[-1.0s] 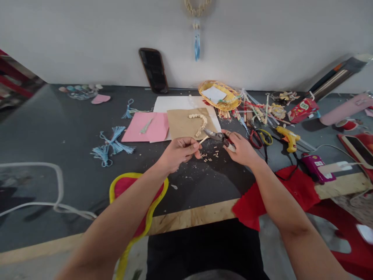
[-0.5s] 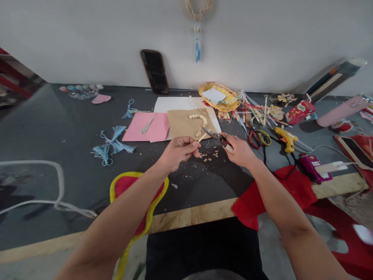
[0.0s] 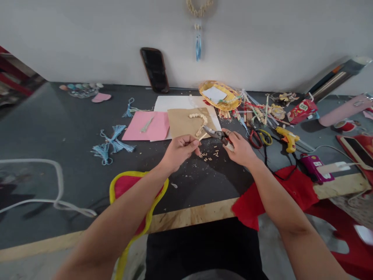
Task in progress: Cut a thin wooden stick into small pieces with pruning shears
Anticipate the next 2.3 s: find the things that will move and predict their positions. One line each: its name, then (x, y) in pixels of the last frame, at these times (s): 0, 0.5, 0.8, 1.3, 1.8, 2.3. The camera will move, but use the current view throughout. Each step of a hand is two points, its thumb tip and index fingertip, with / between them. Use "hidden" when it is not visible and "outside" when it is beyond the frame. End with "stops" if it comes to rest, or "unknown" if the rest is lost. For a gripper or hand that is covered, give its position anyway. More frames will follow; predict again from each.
right hand: (225, 145)/(221, 130) (225, 148)/(219, 133) (225, 147)/(219, 134) (225, 147)/(220, 132) (225, 147)/(219, 133) (222, 149)/(217, 138)

